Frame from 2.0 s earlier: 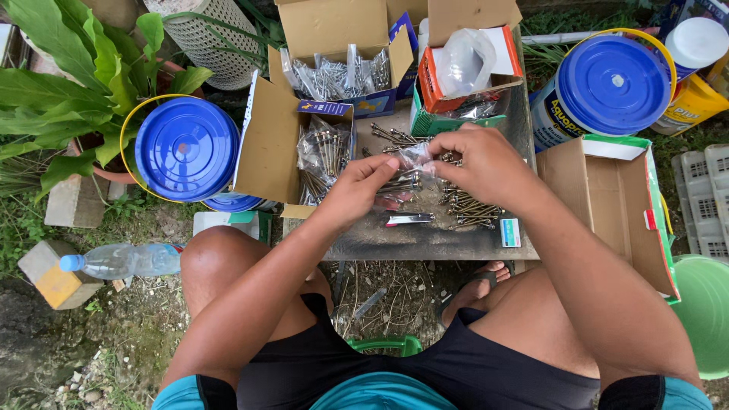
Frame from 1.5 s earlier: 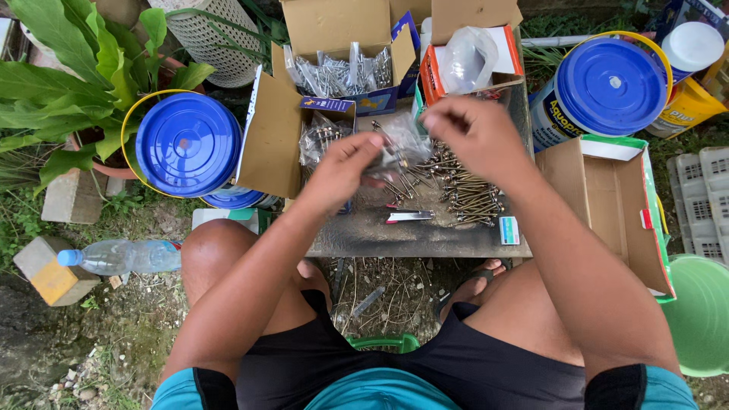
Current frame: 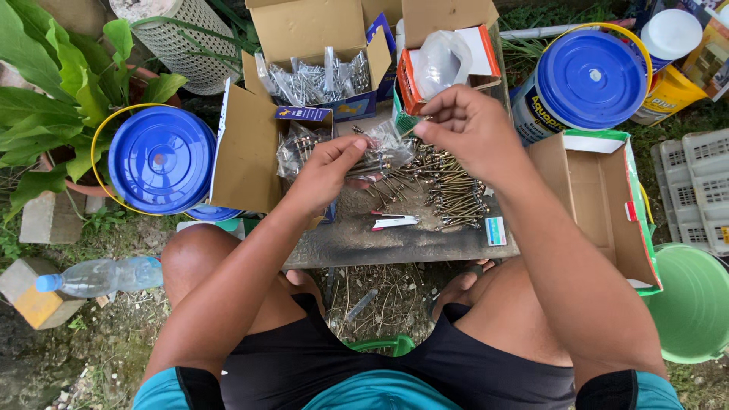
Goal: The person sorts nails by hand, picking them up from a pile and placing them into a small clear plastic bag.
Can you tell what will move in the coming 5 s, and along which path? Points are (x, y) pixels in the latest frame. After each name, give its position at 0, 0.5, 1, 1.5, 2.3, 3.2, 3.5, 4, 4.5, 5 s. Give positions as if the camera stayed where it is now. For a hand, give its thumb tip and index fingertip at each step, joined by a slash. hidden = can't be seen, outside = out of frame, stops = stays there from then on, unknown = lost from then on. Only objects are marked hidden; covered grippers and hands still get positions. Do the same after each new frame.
small clear plastic bag of nails: (379, 151) (378, 170) (378, 178) (377, 169) (354, 151) (383, 176) (377, 181) (376, 186) (376, 192) (375, 185)
long metal nail: (412, 129) (388, 144) hidden hidden hidden hidden hidden hidden hidden hidden
left hand: (364, 142)/(378, 148) (364, 149)/(380, 147) (370, 158)/(385, 155) (358, 156)/(371, 151) (338, 142)/(350, 141) (368, 161)/(380, 157) (367, 164)/(380, 163) (367, 166)/(378, 162) (374, 176)/(386, 170) (365, 171)/(379, 164)
right hand: (422, 128)/(426, 109) (398, 150)/(401, 136) (397, 170)/(396, 161) (403, 146)/(400, 145) (397, 187)/(397, 184) (399, 165)/(395, 156) (389, 168)/(389, 161) (391, 178)/(396, 174) (391, 163)/(394, 166) (395, 168)/(387, 165)

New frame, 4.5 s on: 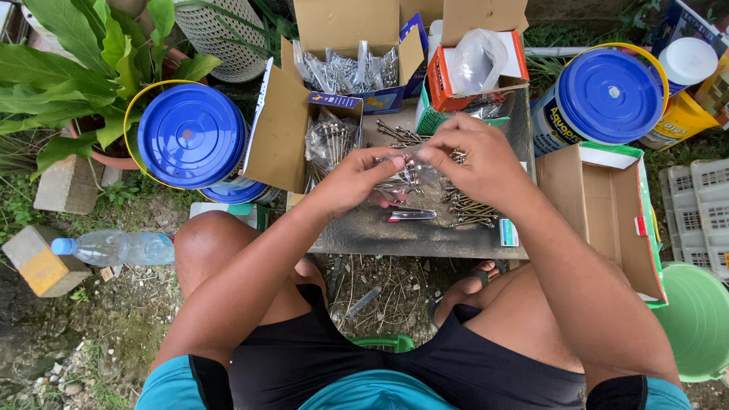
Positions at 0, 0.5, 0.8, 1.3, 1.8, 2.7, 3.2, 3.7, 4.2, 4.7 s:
small clear plastic bag of nails: (404, 178) (404, 171) (404, 167) (392, 145) (397, 150) (410, 164) (404, 173) (403, 173) (404, 173) (390, 141)
left hand: (404, 162)/(414, 158) (395, 157)/(407, 153) (392, 149)/(406, 149) (374, 133)/(389, 134) (383, 134)/(398, 136) (393, 163)/(408, 149) (396, 160)/(413, 152) (398, 158)/(410, 150) (400, 162)/(411, 151) (374, 132)/(388, 131)
right hand: (423, 149)/(424, 154) (427, 154)/(419, 151) (435, 144)/(417, 144) (406, 190)/(413, 184) (414, 183)/(415, 188) (438, 149)/(433, 144) (430, 163)/(423, 153) (419, 173)/(422, 165) (423, 169)/(428, 159) (404, 185)/(410, 184)

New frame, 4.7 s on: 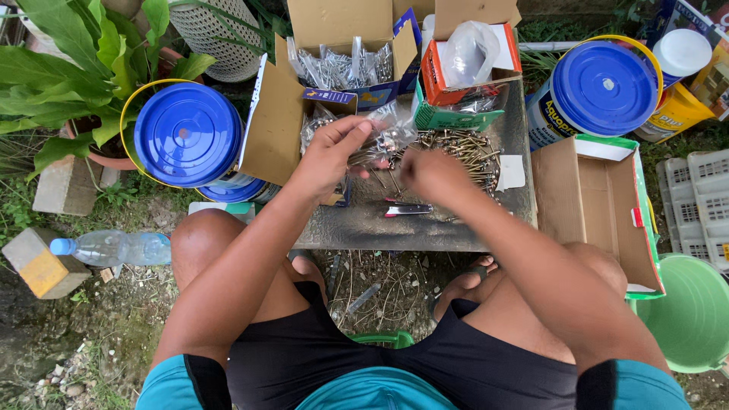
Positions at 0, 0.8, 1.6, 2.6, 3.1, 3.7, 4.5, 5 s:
small clear plastic bag of nails: (385, 134) (382, 134) (403, 167) (403, 160) (415, 158) (413, 162) (413, 158) (414, 156)
left hand: (368, 126)/(382, 125) (362, 124)/(375, 124) (393, 147)/(406, 141) (410, 163)/(411, 142) (409, 186)/(417, 165) (408, 183)/(411, 157) (419, 188)/(413, 146) (419, 183)/(414, 146)
right hand: (400, 179)/(407, 178) (440, 144)/(433, 138) (420, 148)/(425, 144) (419, 137)/(422, 122) (429, 124)/(436, 104) (430, 120)/(436, 98) (435, 117)/(443, 97) (435, 117)/(442, 98)

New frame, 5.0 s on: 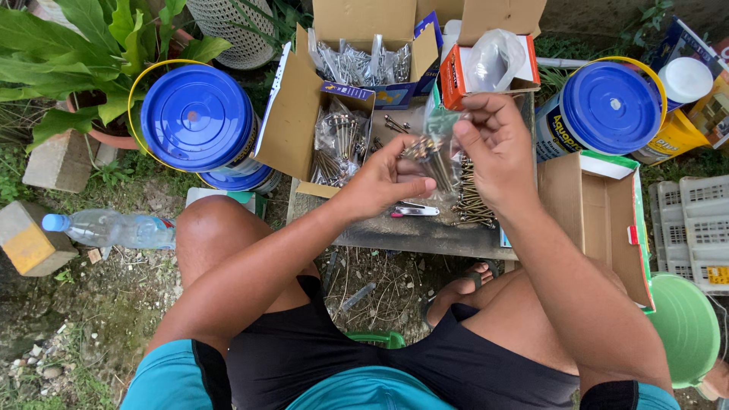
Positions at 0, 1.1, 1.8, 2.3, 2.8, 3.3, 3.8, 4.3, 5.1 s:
small clear plastic bag of nails: (433, 157) (429, 164) (422, 150) (423, 151) (421, 168) (414, 167) (408, 154) (402, 149) (422, 175)
left hand: (435, 185)/(433, 147) (436, 172)/(427, 140) (428, 162)/(428, 124) (422, 157)/(424, 124) (411, 136)/(421, 128) (412, 138)/(416, 127) (398, 126)/(403, 120) (387, 117)/(393, 111) (407, 142)/(414, 129)
right hand: (459, 120)/(467, 101) (456, 124)/(463, 103) (433, 152)/(435, 127) (436, 148)/(436, 129) (449, 140)/(441, 137) (431, 157)/(433, 134) (401, 185)/(404, 177) (391, 191)/(390, 167) (449, 141)/(449, 129)

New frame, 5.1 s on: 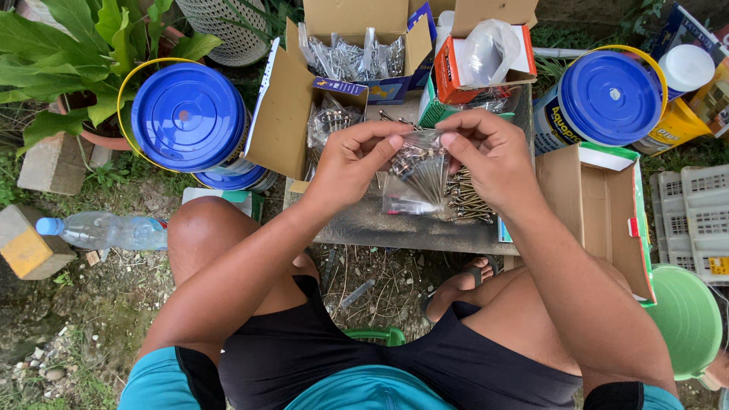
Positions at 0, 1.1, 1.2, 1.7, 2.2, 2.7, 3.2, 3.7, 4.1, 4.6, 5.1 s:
small clear plastic bag of nails: (416, 171) (416, 178) (413, 178) (416, 182) (415, 192) (409, 195) (415, 201) (421, 189) (416, 191) (405, 184) (394, 178)
left hand: (400, 137)/(407, 124) (400, 150)/(407, 135) (402, 149)/(408, 129) (412, 162)/(415, 129) (400, 157)/(415, 144) (391, 159)/(407, 149) (395, 173)/(417, 165) (415, 170)/(427, 150) (417, 162)/(422, 155) (399, 149)/(405, 147) (397, 137)/(408, 137)
right hand: (443, 135)/(442, 123) (448, 144)/(439, 140) (442, 151)/(441, 139) (441, 157)/(438, 147) (446, 160)/(437, 152) (449, 156)/(435, 159) (437, 175)/(431, 170) (443, 167)/(438, 170) (440, 166)/(433, 166) (439, 168)/(437, 167) (433, 169)/(424, 165)

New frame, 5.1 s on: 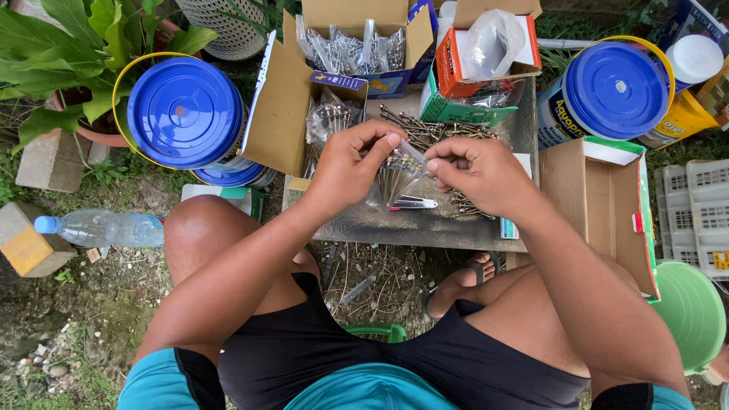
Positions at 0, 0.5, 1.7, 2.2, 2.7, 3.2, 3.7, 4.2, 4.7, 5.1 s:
small clear plastic bag of nails: (394, 175) (388, 181) (385, 202) (387, 203) (388, 200) (383, 197) (390, 193) (398, 179) (404, 198) (407, 185)
small pink and metal stapler: (413, 203) (413, 203) (428, 196) (427, 195) (425, 188) (420, 187) (427, 181) (447, 166) (460, 161) (465, 172)
left hand: (397, 133)/(408, 133) (395, 143)/(405, 147) (406, 177)/(407, 184) (411, 176)/(412, 182) (410, 171)/(419, 174) (406, 168)/(415, 169) (408, 168)/(419, 167) (399, 144)/(409, 144) (399, 171)/(404, 171) (409, 183)/(393, 149)
right hand: (434, 165)/(424, 161) (426, 175)/(419, 169) (414, 208)/(413, 187) (411, 205)/(414, 187) (411, 197)/(421, 182) (408, 196)/(416, 172) (414, 189)/(418, 170) (428, 184)/(432, 143) (447, 174)/(453, 149) (448, 183)/(455, 157)

